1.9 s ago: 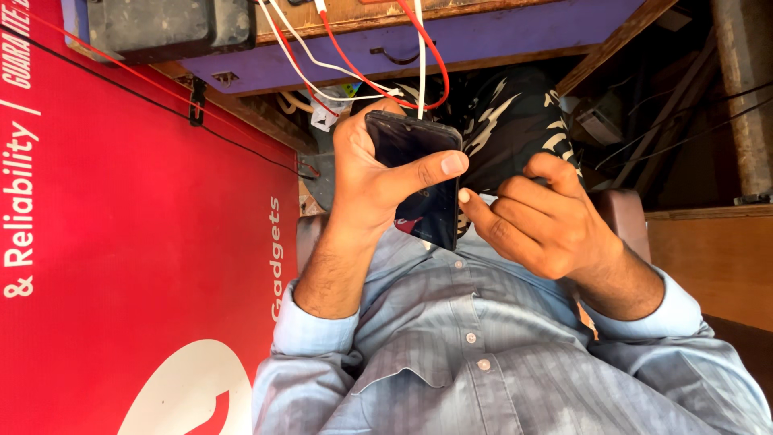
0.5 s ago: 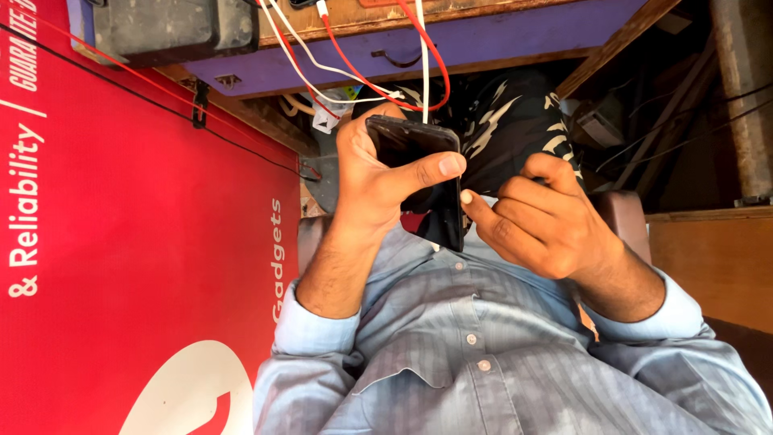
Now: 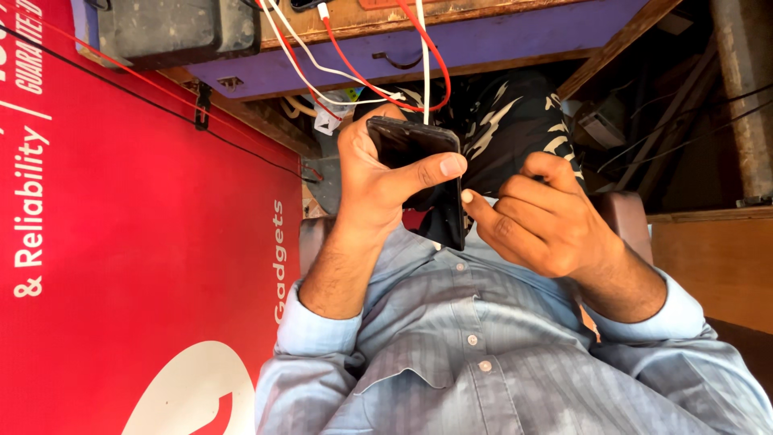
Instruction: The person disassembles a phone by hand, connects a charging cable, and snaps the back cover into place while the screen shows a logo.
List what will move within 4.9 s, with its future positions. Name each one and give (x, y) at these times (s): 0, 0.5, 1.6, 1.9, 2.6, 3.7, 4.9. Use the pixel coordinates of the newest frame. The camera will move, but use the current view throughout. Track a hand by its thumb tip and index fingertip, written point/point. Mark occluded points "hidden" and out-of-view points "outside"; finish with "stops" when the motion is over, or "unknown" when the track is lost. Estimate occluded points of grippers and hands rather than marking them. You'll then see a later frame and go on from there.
black POCO smartphone: (425, 190) (427, 191) (428, 186) (426, 174) (465, 143) (451, 155) (447, 148)
left hand: (458, 162)/(427, 150) (460, 164)/(429, 150) (458, 158)/(433, 145) (447, 136)/(431, 121) (373, 119)/(472, 85) (369, 124)/(482, 117) (366, 110)/(477, 99)
right hand: (476, 198)/(468, 194) (475, 200)/(470, 196) (493, 195)/(485, 189) (479, 196)/(481, 165) (483, 193)/(461, 173) (468, 201)/(457, 202) (483, 200)/(477, 208)

